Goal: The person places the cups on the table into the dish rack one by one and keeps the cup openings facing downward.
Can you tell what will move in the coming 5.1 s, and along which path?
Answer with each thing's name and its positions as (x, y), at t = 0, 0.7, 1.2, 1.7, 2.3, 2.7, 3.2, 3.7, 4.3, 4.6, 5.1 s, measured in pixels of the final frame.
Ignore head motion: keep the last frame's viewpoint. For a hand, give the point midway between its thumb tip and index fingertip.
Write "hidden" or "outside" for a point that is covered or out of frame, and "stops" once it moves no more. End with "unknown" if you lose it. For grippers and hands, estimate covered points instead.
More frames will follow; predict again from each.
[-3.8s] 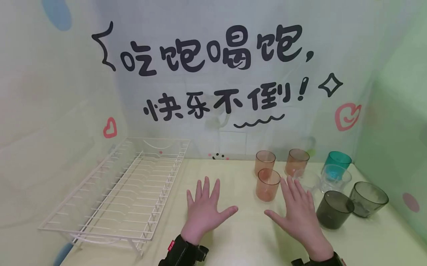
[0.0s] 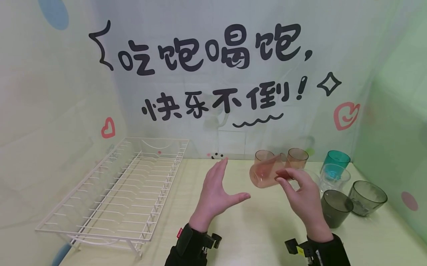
translucent pink cup: (267, 172) (262, 171) (257, 174) (255, 174) (255, 176) (251, 179) (242, 179) (230, 181) (216, 176) (207, 169) (188, 157)
left hand: (234, 174) (237, 173) (241, 172) (240, 171) (241, 172) (238, 175) (229, 175) (216, 177) (204, 172) (197, 166) (180, 152)
right hand: (273, 174) (268, 174) (264, 176) (263, 175) (262, 178) (263, 178) (273, 179) (277, 184) (282, 188) (284, 189) (284, 195)

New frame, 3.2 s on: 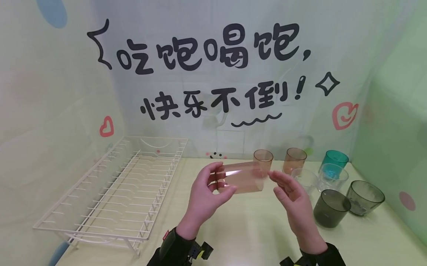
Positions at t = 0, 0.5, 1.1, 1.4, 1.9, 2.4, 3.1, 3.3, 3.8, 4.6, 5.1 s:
translucent pink cup: (240, 178) (227, 180) (213, 174) (204, 167) (186, 155) (172, 147) (153, 145) (149, 146) (141, 146) (137, 148) (137, 149)
left hand: (226, 174) (214, 176) (201, 171) (194, 165) (177, 151) (166, 143) (147, 139) (144, 140) (137, 141) (134, 147) (136, 143)
right hand: (270, 178) (275, 184) (279, 187) (281, 189) (282, 195) (280, 197) unknown

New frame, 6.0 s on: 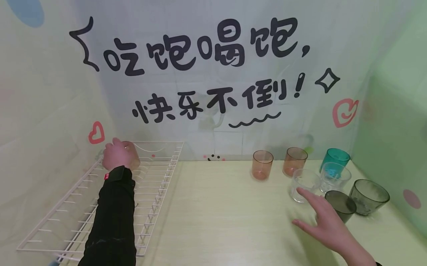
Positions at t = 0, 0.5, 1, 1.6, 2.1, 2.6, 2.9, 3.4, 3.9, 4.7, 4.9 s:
dark gray tumbler: (342, 206) (342, 206) (342, 206) (342, 206) (342, 206) (342, 206) (342, 206) (336, 213) (322, 207) (302, 198) (301, 197)
left hand: (125, 145) (130, 147) (143, 148) (157, 153) (166, 165) (174, 178) (182, 185) (192, 189) (203, 185) (217, 180) (221, 179)
right hand: (289, 202) (292, 201) (298, 199) (304, 197) (311, 197) (316, 203) (317, 207) (321, 211) (310, 208) (290, 197) (288, 195)

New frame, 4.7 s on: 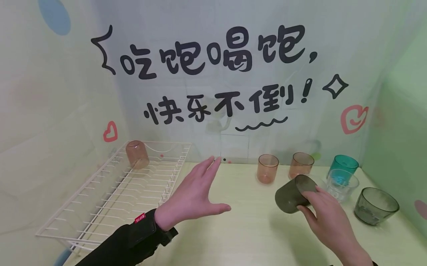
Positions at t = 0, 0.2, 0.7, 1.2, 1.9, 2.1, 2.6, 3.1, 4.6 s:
dark gray tumbler: (296, 194) (293, 192) (281, 183) (273, 177) (270, 175) (269, 175) (264, 177) (265, 178) (248, 171)
left hand: (221, 180) (225, 178) (230, 176) (236, 174) (244, 171) (244, 168) (245, 170) (246, 171) (229, 166)
right hand: (293, 200) (291, 197) (282, 191) (276, 185) (277, 184) (275, 185) (269, 188) (267, 188) (277, 181)

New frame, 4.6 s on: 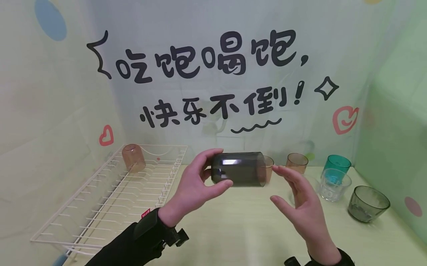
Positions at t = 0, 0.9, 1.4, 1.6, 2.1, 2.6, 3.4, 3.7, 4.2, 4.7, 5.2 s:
dark gray tumbler: (238, 169) (214, 162) (201, 160) (195, 157) (180, 151) (167, 147) (155, 147) (154, 150) (156, 155) (161, 156) (164, 157)
left hand: (224, 166) (202, 159) (190, 157) (185, 154) (170, 147) (158, 143) (149, 142) (148, 145) (152, 150) (157, 149) (160, 152)
right hand: (271, 181) (275, 186) (280, 189) (281, 190) (284, 194) (290, 196) (298, 200) (300, 202) (301, 202) (304, 203) (305, 205)

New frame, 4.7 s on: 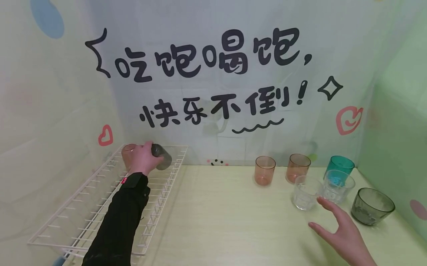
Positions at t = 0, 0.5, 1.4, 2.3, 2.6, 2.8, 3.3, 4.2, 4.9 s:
left hand: (156, 150) (160, 153) (163, 150) (163, 146) (161, 145) (160, 145) (162, 148) (170, 157) (181, 166)
right hand: (307, 206) (308, 207) (312, 207) (315, 202) (315, 200) (316, 198) (317, 197) (313, 193) (305, 191)

